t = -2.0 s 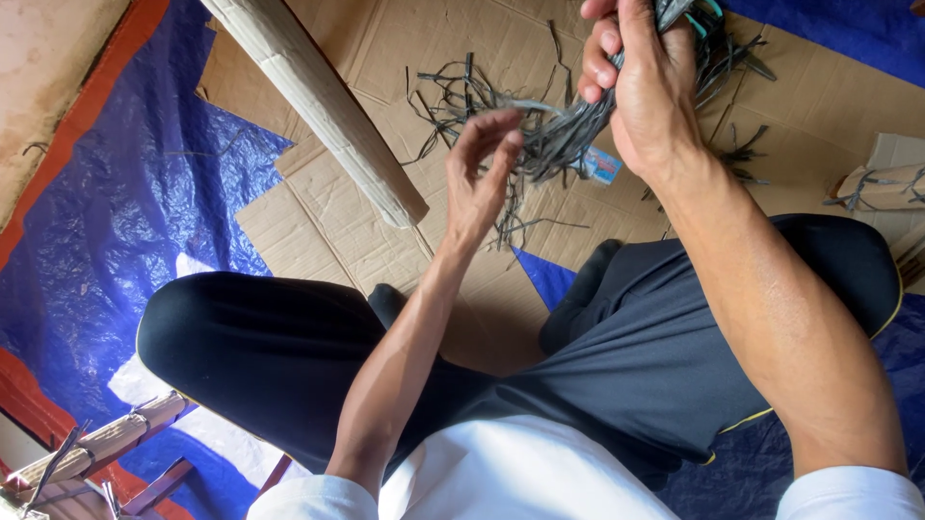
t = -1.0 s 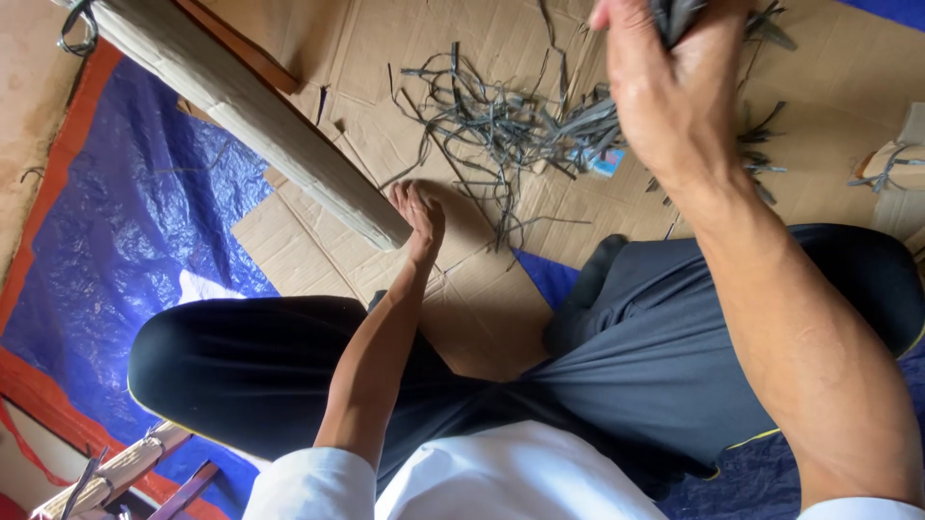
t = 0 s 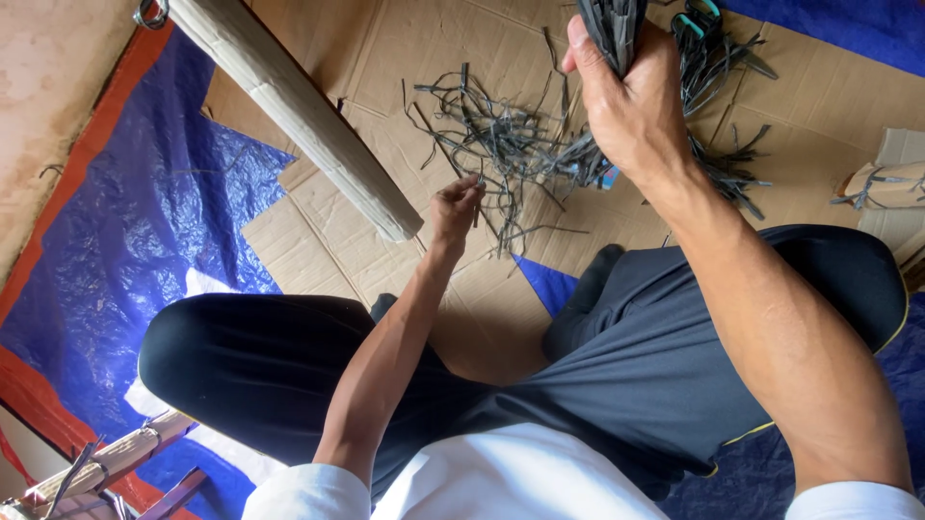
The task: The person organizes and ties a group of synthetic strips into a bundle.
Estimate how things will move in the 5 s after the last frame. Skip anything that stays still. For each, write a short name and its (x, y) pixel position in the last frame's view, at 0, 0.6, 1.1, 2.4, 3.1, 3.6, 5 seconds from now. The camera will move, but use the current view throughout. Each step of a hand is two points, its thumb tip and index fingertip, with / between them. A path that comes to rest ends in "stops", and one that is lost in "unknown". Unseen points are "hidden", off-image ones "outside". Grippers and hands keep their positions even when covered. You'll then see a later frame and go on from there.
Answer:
bundle of grey synthetic strips: (604, 101) (545, 128) (547, 130) (596, 130) (801, 33) (803, 44) (667, 98)
grey synthetic strip: (460, 173) (427, 137) (427, 83) hidden hidden hidden hidden
grey synthetic strip: (556, 69) (556, 69) (556, 69) (556, 69) (556, 69) (581, 90) hidden
left hand: (476, 187)/(478, 177) (458, 75)/(471, 52) (430, 84)/(438, 59) (649, 46)/(630, 23) (635, 113)/(625, 84) (590, 113)/(581, 105) (525, 165)/(524, 165)
right hand: (584, 34)/(568, 56) (501, 102)/(494, 126) (502, 98)/(496, 124) (553, 108)/(560, 115) outside/(774, 53) outside/(769, 52) outside/(737, 17)

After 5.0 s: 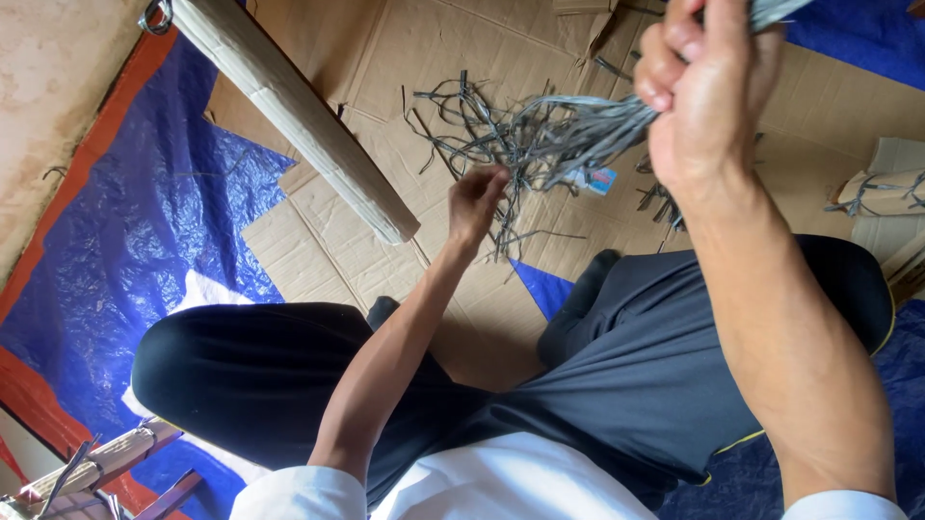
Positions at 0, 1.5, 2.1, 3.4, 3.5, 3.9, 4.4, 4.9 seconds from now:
bundle of grey synthetic strips: (629, 116) (606, 145) (594, 115) (650, 115) (643, 113) (634, 112) (613, 105) (586, 132)
grey synthetic strip: hidden hidden hidden hidden hidden (481, 191) (527, 169) (486, 63)
left hand: (506, 173)/(506, 173) (479, 140)/(477, 119) (522, 174)/(527, 141) (471, 236)/(471, 223) (473, 245)/(473, 228) (466, 207)/(475, 198) (509, 184)/(517, 170) (416, 79)/(422, 63)
right hand: outside/(694, 38) (569, 68)/(560, 106) (601, 33)/(559, 51) outside/(697, 58) outside/(675, 53) outside/(631, 61) (609, 17)/(595, 82) (561, 59)/(549, 102)

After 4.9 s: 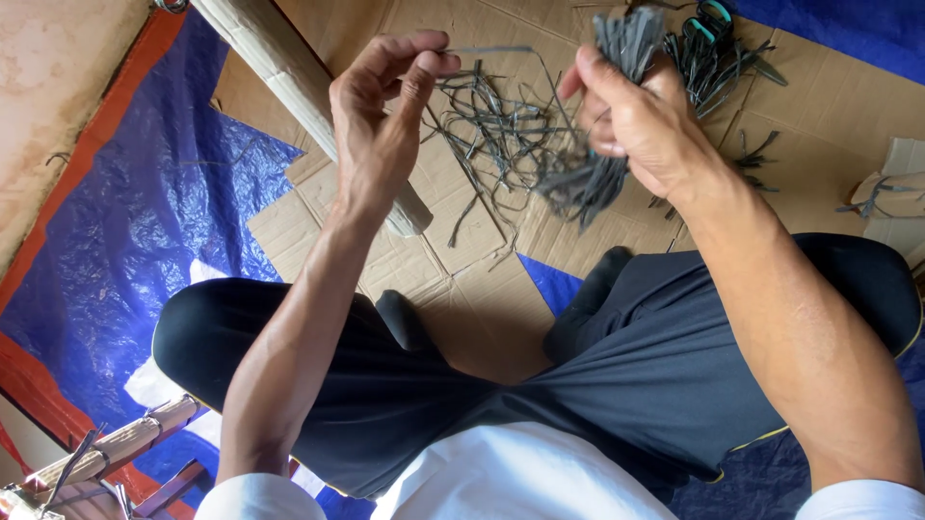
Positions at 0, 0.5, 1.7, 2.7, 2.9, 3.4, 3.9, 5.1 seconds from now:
bundle of grey synthetic strips: (610, 123) (568, 150) (622, 129) (619, 95) (590, 112) (664, 88) (784, 110) (643, 104)
grey synthetic strip: (513, 51) (425, 59) hidden hidden hidden hidden hidden hidden
left hand: (444, 64)/(450, 49) (416, 59)/(412, 15) (515, 179)/(530, 151) (522, 162)/(535, 147) (540, 126)/(553, 112) (628, 111)/(616, 52) (595, 224)/(586, 204) (551, 194)/(559, 183)
right hand: (589, 48)/(574, 92) (533, 112)/(522, 139) (667, 6)/(641, 41) (593, 48)/(573, 81) (558, 81)/(541, 103) (643, 51)/(612, 88) outside/(893, 59) outside/(649, 11)

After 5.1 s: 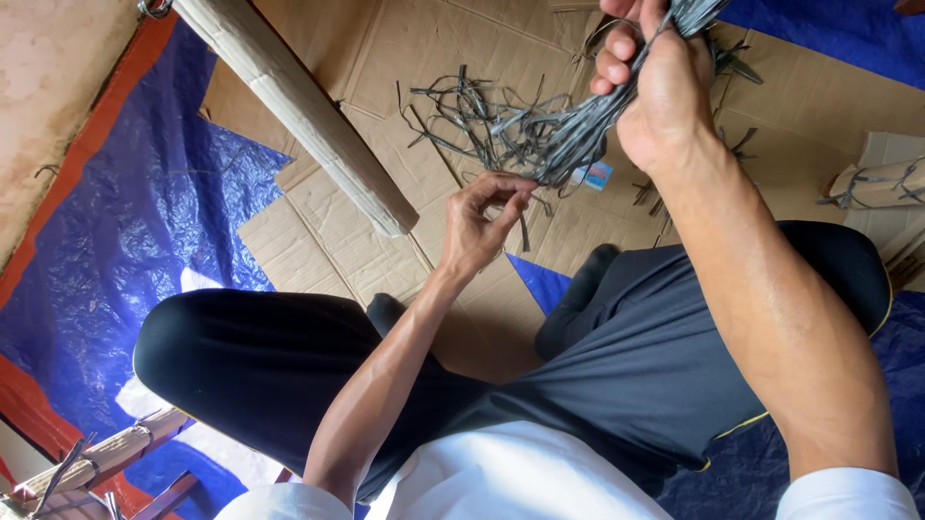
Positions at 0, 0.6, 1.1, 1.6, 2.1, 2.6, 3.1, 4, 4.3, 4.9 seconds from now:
bundle of grey synthetic strips: (607, 104) (618, 108) (663, 108) (715, 88) (739, 68) (655, 59) (545, 80) (584, 122) (641, 105) (716, 71)
grey synthetic strip: hidden hidden hidden hidden (512, 153) (502, 52) (475, 87) hidden hidden hidden
left hand: (524, 196)/(531, 185) (522, 195)/(527, 184) (503, 119)/(508, 107) (511, 180)/(505, 171) (522, 157)/(520, 146) (462, 62)/(459, 49) (449, 82)/(460, 65) (602, 194)/(587, 176) (546, 186)/(550, 170) (517, 143)/(492, 135)
right hand: outside/(607, 13) outside/(677, 49) outside/(726, 68) outside/(775, 56) outside/(793, 31) outside/(637, 48) (529, 29)/(496, 44) (558, 2)/(586, 70) outside/(730, 34) outside/(786, 18)

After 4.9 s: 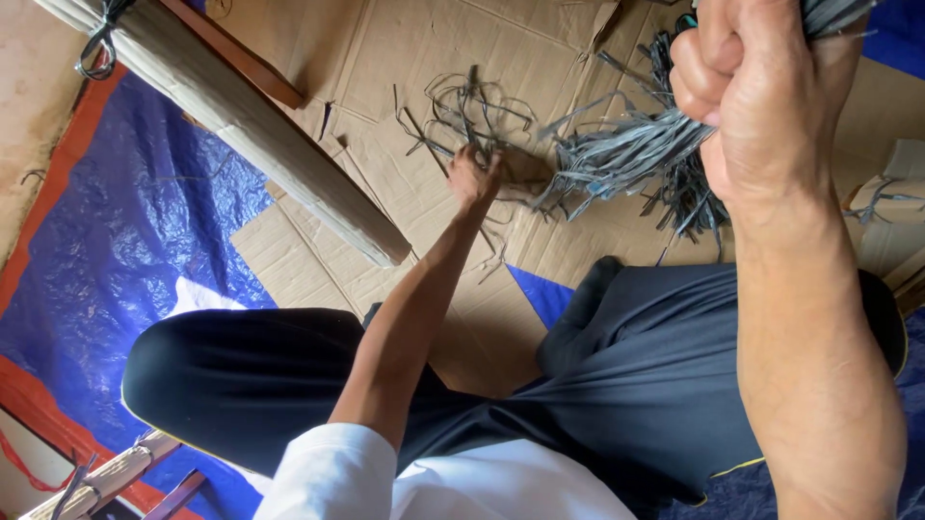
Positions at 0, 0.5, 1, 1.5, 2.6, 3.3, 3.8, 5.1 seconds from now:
bundle of grey synthetic strips: (672, 137) (572, 141) (499, 146) (523, 135) (526, 146) (518, 141) (610, 122) (624, 128)
grey synthetic strip: hidden (440, 54) (454, 107) hidden hidden hidden hidden hidden
grey synthetic strip: hidden (422, 55) (434, 109) (449, 115) (489, 129) hidden hidden hidden
left hand: (500, 153)/(476, 144) (426, 108)/(402, 61) (433, 178)/(435, 142) (431, 178)/(443, 161) (453, 194)/(463, 193) (522, 201)/(463, 61) (484, 214)/(486, 212) (492, 118)/(473, 148)
right hand: outside/(746, 85) (540, 26)/(539, 66) (495, 58)/(450, 37) (548, 26)/(516, 66) (521, 33)/(504, 53) (524, 51)/(514, 103) outside/(739, 70) (597, 13)/(597, 74)

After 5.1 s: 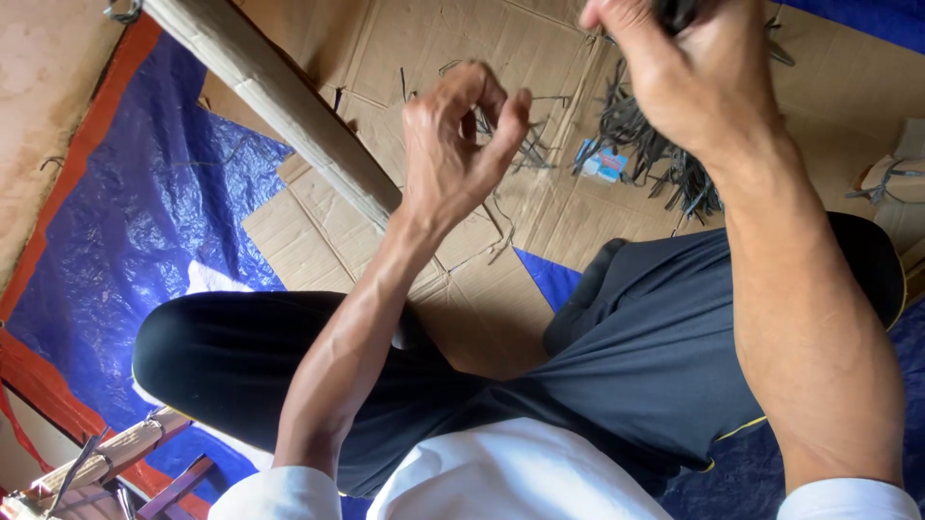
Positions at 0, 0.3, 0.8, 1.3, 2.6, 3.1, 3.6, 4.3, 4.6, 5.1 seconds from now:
bundle of grey synthetic strips: (650, 94) (598, 104) (671, 108) (790, 106) (561, 151) (580, 129) (679, 122) (736, 131) (704, 117) (582, 129)
grey synthetic strip: hidden hidden (458, 134) (458, 134) (458, 134) (458, 134) (458, 134) (469, 138) (485, 121) (528, 116)
left hand: (519, 86)/(498, 119) (548, 32)/(525, 57) (652, 191)/(633, 116) (490, 219)/(484, 220) (537, 208)/(526, 220) (533, 223)/(525, 238) (495, 227)/(496, 228) (495, 153)/(463, 141) (482, 130)/(478, 122) (523, 140)/(526, 123)
right hand: outside/(626, 41) (556, 59)/(542, 72) (700, 27)/(672, 82) (914, 49)/outside (549, 75)/(509, 106) (594, 13)/(555, 42) outside/(805, 56) outside/(807, 73) outside/(727, 57) (577, 44)/(535, 68)

